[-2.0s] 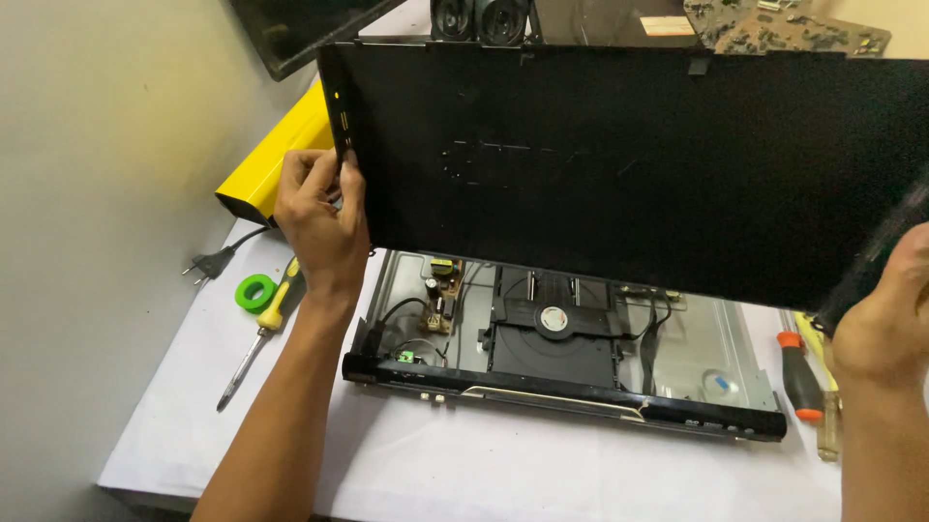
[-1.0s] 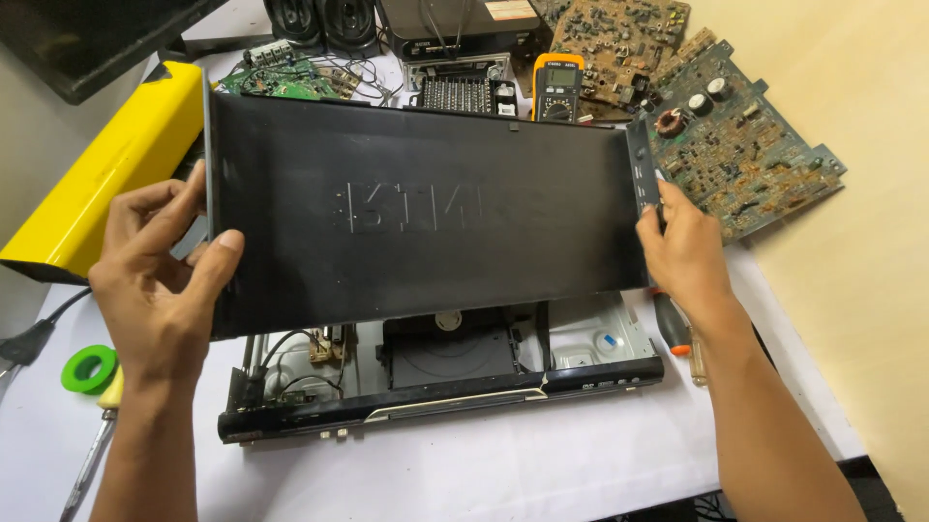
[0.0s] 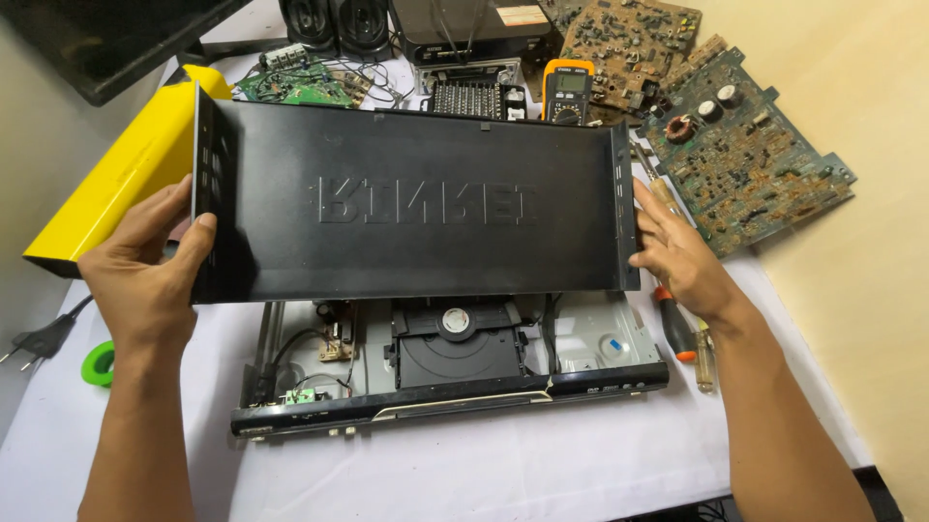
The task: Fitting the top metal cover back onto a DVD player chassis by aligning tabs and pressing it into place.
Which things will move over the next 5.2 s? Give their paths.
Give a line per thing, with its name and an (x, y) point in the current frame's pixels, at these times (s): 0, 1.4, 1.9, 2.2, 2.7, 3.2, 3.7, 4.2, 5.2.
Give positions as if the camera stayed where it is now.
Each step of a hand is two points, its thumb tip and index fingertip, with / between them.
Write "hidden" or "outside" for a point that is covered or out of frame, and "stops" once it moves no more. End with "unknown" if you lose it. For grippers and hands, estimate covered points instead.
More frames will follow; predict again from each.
black metal DVD player cover: (421, 203) (447, 161) (428, 180) (434, 207) (442, 204) (445, 203) (432, 152) (453, 146) (440, 182)
left hand: (210, 217)/(186, 179) (233, 212)/(223, 168) (195, 206)/(189, 168) (188, 190)/(191, 192) (189, 178)/(206, 216) (190, 174)/(203, 225) (146, 157)/(160, 162) (229, 189)/(219, 151) (258, 221)/(257, 168)
right hand: (635, 253)/(629, 180) (671, 209)/(682, 140) (656, 211)/(660, 156) (647, 186)/(648, 195) (678, 173)/(681, 224) (684, 166)/(694, 220) (690, 160)/(708, 122) (672, 168)/(704, 145) (626, 214)/(621, 157)

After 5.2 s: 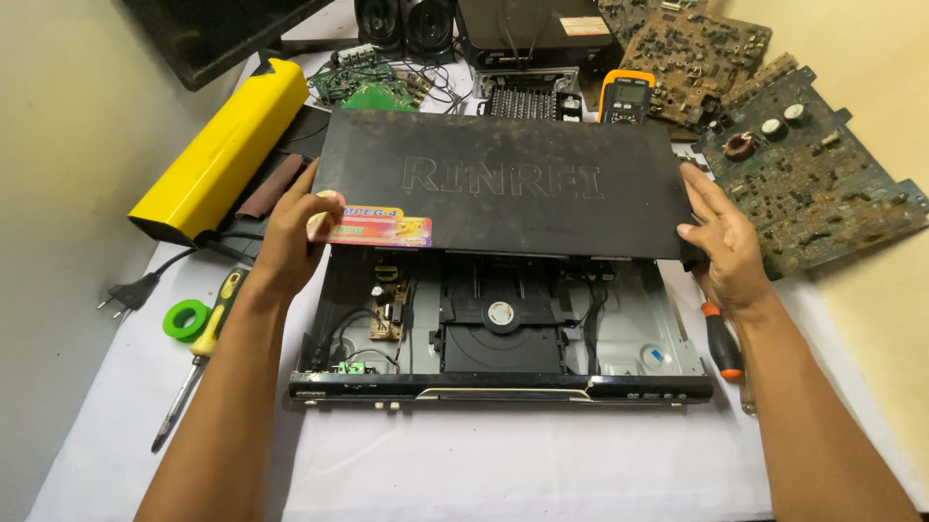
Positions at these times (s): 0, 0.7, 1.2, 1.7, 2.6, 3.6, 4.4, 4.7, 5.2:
black metal DVD player cover: (501, 181) (504, 178) (504, 182) (503, 186) (503, 180) (526, 130) (519, 140) (518, 165) (522, 151)
open DVD player chassis: (499, 316) (499, 316) (499, 316) (499, 316) (499, 316) (518, 290) (506, 230) (509, 261) (509, 257)
left hand: (331, 205)/(332, 157) (359, 179)/(339, 136) (354, 184)/(340, 143) (359, 182)/(342, 151) (348, 189)/(335, 198) (307, 107)/(315, 150) (316, 143)/(315, 173) (322, 179)/(323, 172) (321, 171)/(337, 187)
right hand: (685, 225)/(683, 169) (655, 232)/(678, 159) (647, 238)/(663, 174) (649, 224)/(663, 177) (652, 207)/(671, 165) (723, 169)/(756, 137) (696, 167)/(726, 141) (693, 184)/(715, 163) (702, 173)/(718, 152)

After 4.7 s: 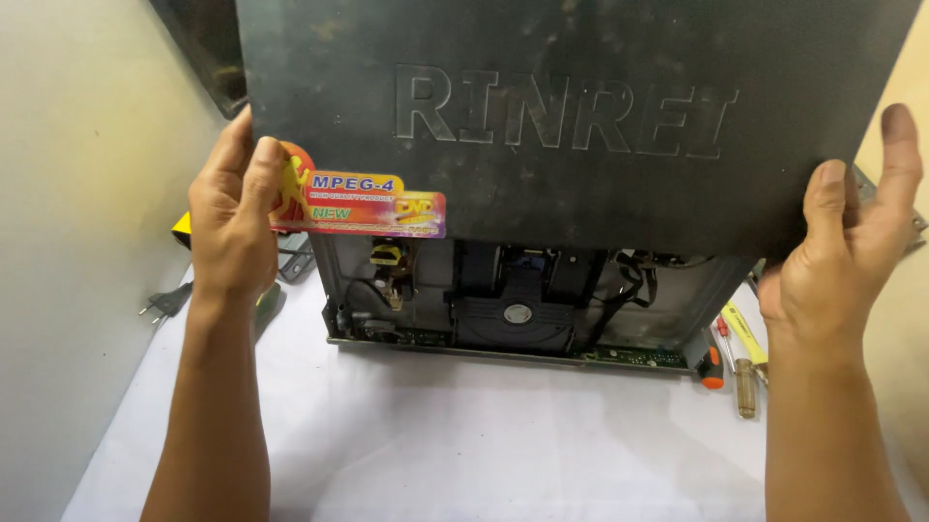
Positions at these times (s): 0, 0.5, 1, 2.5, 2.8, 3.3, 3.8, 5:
black metal DVD player cover: (562, 110) (569, 107) (576, 120) (577, 94) (576, 93) (567, 85) (577, 90) (568, 97)
left hand: (264, 142)/(266, 102) (258, 142)/(291, 134) (256, 160)/(289, 186) (258, 126)/(300, 158) (263, 131)/(300, 156) (248, 138)/(285, 157) (248, 145)/(293, 141) (248, 147)/(285, 164)
right hand: (831, 158)/(895, 110) (852, 176)/(909, 119) (845, 202)/(850, 154) (862, 168)/(913, 106) (849, 158)/(879, 103) (862, 156)/(848, 123) (824, 186)/(864, 88) (840, 182)/(838, 125)

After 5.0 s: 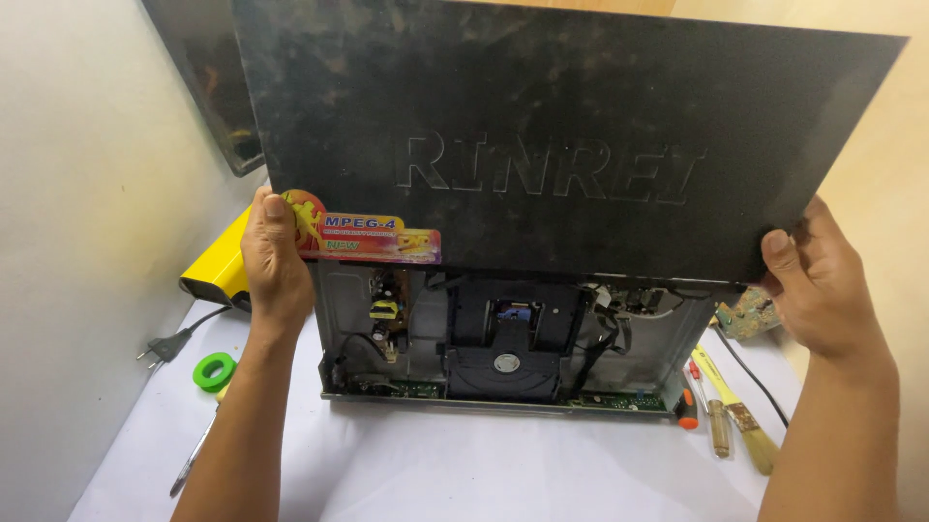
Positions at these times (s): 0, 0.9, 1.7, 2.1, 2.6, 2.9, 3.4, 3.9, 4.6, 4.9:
black metal DVD player cover: (549, 162) (551, 162) (552, 178) (550, 178) (553, 169) (548, 163) (543, 163) (530, 206) (529, 201) (524, 191)
open DVD player chassis: (508, 338) (508, 337) (510, 340) (509, 337) (507, 338) (504, 351) (503, 356) (507, 381) (516, 392) (514, 378)
left hand: (270, 205)/(298, 217) (270, 206)/(301, 199) (278, 225)/(311, 203) (297, 231)/(322, 235) (292, 220)/(317, 227) (290, 221)/(321, 238) (286, 225)/(316, 232) (314, 254)/(341, 271) (333, 237)/(346, 254) (337, 220)/(342, 231)
right hand: (774, 232)/(769, 184) (771, 240)/(754, 215) (761, 255)/(752, 240) (765, 256)/(751, 247) (752, 258)/(748, 236) (742, 255)/(773, 232) (746, 254)/(757, 229) (718, 285)/(702, 276) (712, 278)/(713, 268) (709, 276)/(705, 262)

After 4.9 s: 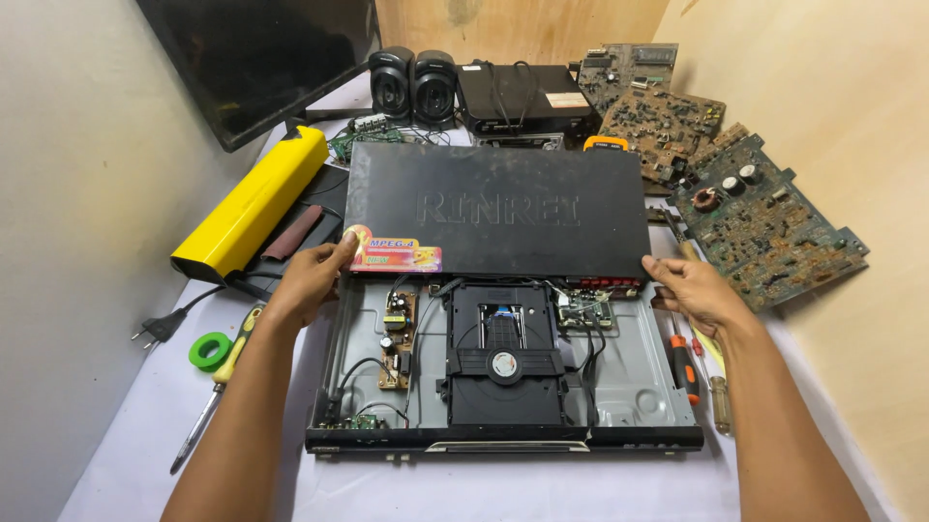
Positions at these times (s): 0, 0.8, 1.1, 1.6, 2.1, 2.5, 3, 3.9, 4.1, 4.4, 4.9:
black metal DVD player cover: (498, 207) (500, 184) (499, 181) (499, 181) (499, 182) (498, 181) (498, 183) (498, 172) (499, 175) (500, 166) (496, 154)
left hand: (359, 234)/(358, 260) (360, 217)/(352, 232) (355, 211)/(351, 230) (357, 215)/(350, 234) (355, 215)/(347, 231) (360, 215)/(347, 227) (358, 213)/(346, 222) (344, 204)/(350, 216) (342, 203)/(353, 221) (338, 200)/(353, 224) (330, 190)/(339, 195)
right hand: (643, 255)/(646, 265) (650, 233)/(651, 235) (654, 226)/(654, 228) (650, 230)/(652, 233) (653, 229)/(652, 231) (646, 231)/(649, 229) (647, 221)/(651, 219) (658, 217)/(644, 227) (657, 216)/(642, 228) (663, 213)/(649, 221) (662, 202)/(653, 202)

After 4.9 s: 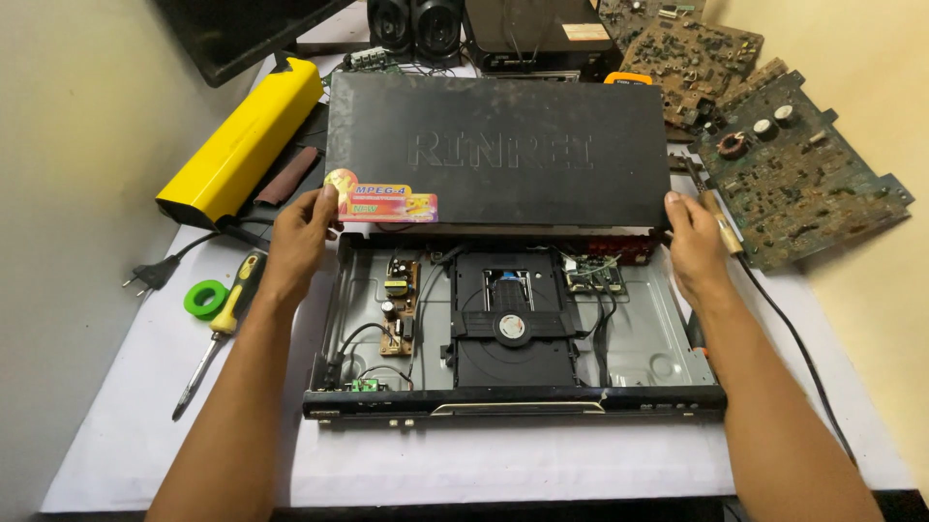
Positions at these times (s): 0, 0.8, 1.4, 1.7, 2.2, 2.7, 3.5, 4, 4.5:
black metal DVD player cover: (499, 151) (507, 220) (503, 258) (505, 259) stops
left hand: (331, 189)/(339, 197) (332, 252)/(336, 274) (324, 296)/(332, 314) (328, 296)/(331, 317) (346, 270)/(333, 270) (355, 243)/(329, 282) (348, 231)/(334, 262) (347, 231)/(342, 256) (352, 229)/(344, 258)
right hand: (669, 196)/(660, 199) (690, 265)/(693, 250) (696, 301)/(695, 281) (700, 300)/(697, 279) (681, 274)/(682, 270) (659, 230)/(667, 257) (658, 224)/(659, 232) (659, 220)/(648, 241) (664, 223)/(667, 242)

